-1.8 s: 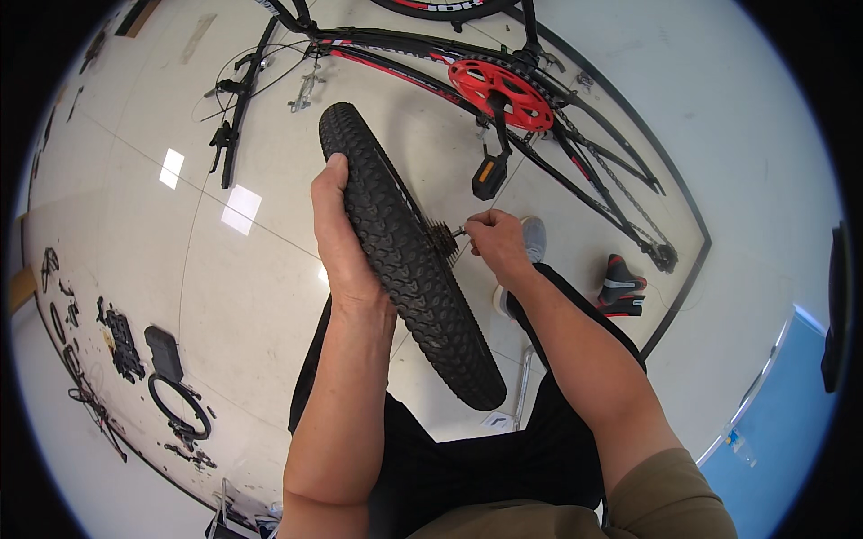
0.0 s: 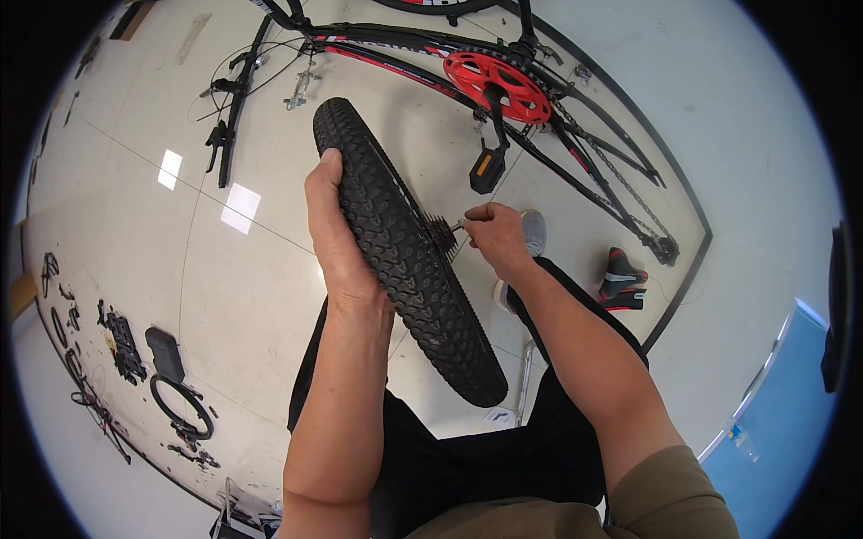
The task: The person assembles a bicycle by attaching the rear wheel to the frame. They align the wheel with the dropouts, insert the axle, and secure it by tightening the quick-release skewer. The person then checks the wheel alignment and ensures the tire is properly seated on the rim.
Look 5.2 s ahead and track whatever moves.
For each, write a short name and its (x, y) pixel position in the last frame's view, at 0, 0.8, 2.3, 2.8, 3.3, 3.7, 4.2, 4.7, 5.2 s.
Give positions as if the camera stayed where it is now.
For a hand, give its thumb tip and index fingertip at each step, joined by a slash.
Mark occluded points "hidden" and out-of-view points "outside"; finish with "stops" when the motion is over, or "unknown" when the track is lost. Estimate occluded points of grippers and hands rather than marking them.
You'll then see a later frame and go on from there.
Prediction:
left hand: (327, 147)/(375, 173) (324, 149)/(374, 173) (320, 150)/(371, 177) (325, 150)/(373, 176) (328, 149)/(373, 176) (327, 149)/(376, 177) (326, 149)/(373, 174) (323, 146)/(373, 155) (368, 244)/(380, 246)
right hand: (466, 224)/(466, 217) (466, 222)/(466, 219) (463, 215)/(465, 225) (469, 220)/(468, 226) (468, 219)/(467, 222) (467, 218)/(466, 225) (462, 217)/(463, 226) (464, 213)/(461, 217) (457, 208)/(454, 211)

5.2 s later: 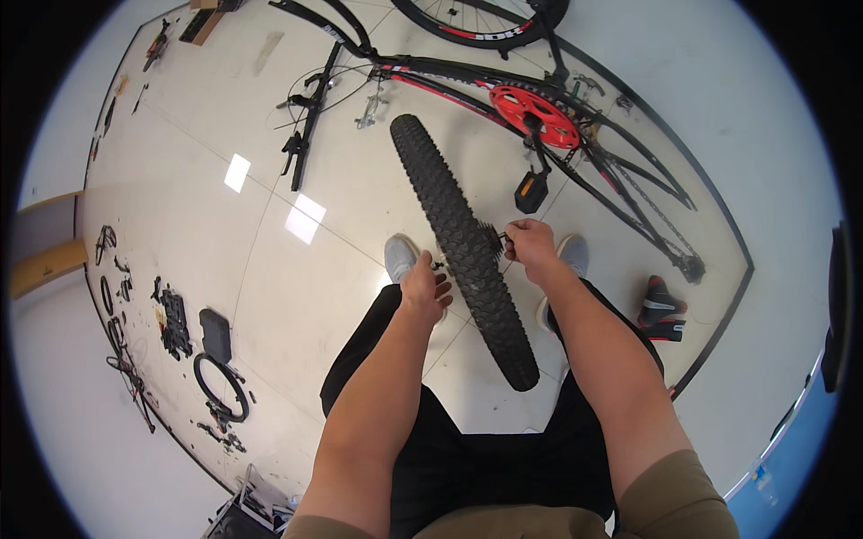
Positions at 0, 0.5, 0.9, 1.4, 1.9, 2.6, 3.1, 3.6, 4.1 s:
rear bicycle wheel with knobby black tire and sprockets: (467, 252) (458, 256) (460, 254) (470, 252) (478, 250) (472, 252) (467, 253) (463, 255) (450, 259)
left hand: (424, 254)/(435, 258) (434, 258)/(447, 257) (429, 261)/(438, 262) (434, 261)/(443, 264) (427, 261)/(437, 268) (432, 258)/(442, 268) (431, 261)/(440, 266) (430, 265)/(436, 260) (441, 262)/(460, 255)

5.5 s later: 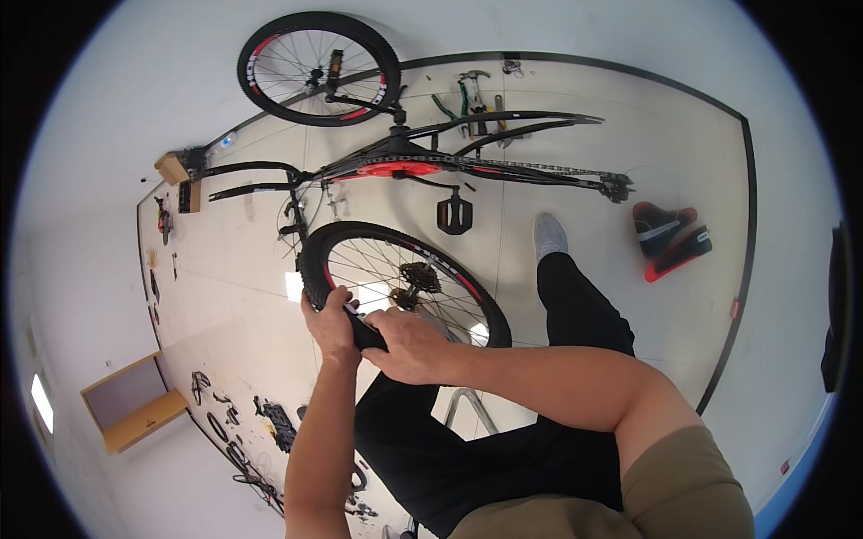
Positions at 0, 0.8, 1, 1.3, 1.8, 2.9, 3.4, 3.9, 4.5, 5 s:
left hand: (342, 290)/(314, 285) (336, 301)/(316, 297) (336, 309)/(317, 303) (339, 314)/(320, 308) (340, 309)/(320, 305) (343, 312)/(324, 307) (344, 314)/(324, 310) (343, 311)/(323, 308) stops
right hand: (368, 353)/(373, 323) (365, 370)/(373, 332) (367, 376)/(373, 337) (372, 377)/(375, 339) (371, 376)/(376, 337) (379, 384)/(380, 345) (379, 382)/(378, 341) stops

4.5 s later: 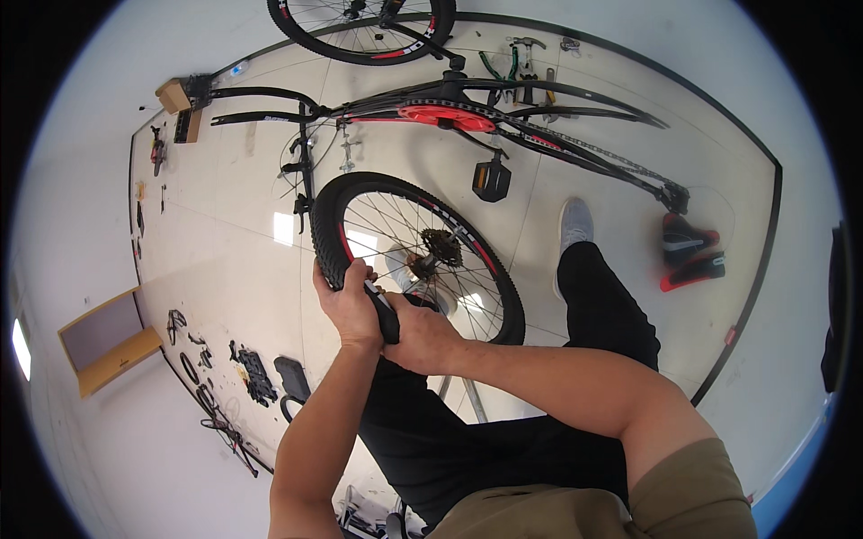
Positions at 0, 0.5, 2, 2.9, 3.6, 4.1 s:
rear bicycle wheel with knobby black tire and sprockets: (418, 264) (418, 264) (394, 268) (421, 267) (368, 296) (411, 262)
left hand: (359, 263)/(332, 254) (356, 260)/(334, 252) (358, 297)/(340, 293) (358, 260)/(380, 271) (286, 315)/(298, 300) (407, 294)/(392, 280)
right hand: (387, 349)/(390, 301) (386, 349)/(390, 301) (462, 187)/(461, 168) (462, 184)/(461, 166) (470, 174)/(468, 156) (465, 176)/(463, 162)

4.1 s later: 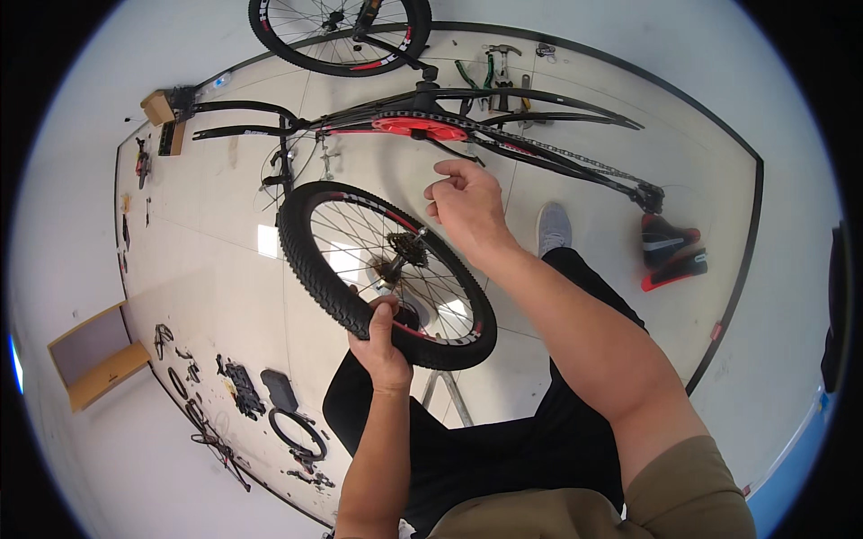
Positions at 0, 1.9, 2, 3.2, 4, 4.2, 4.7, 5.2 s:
rear bicycle wheel with knobby black tire and sprockets: (387, 272) (387, 278) (387, 278) (406, 282) (409, 298) stops
left hand: (383, 304)/(369, 290) (386, 321)/(374, 317) (387, 321)/(375, 317) (346, 284)/(301, 283) (368, 314)/(320, 308) (368, 331)/(323, 321) (388, 334)/(332, 322) (382, 344)/(331, 330)
right hand: (438, 186)/(436, 172) (435, 195)/(432, 180) (434, 195)/(431, 180) (431, 199)/(426, 183) (365, 321)/(368, 299) (362, 326)/(367, 304) (356, 332)/(365, 309) (356, 344)/(362, 316)

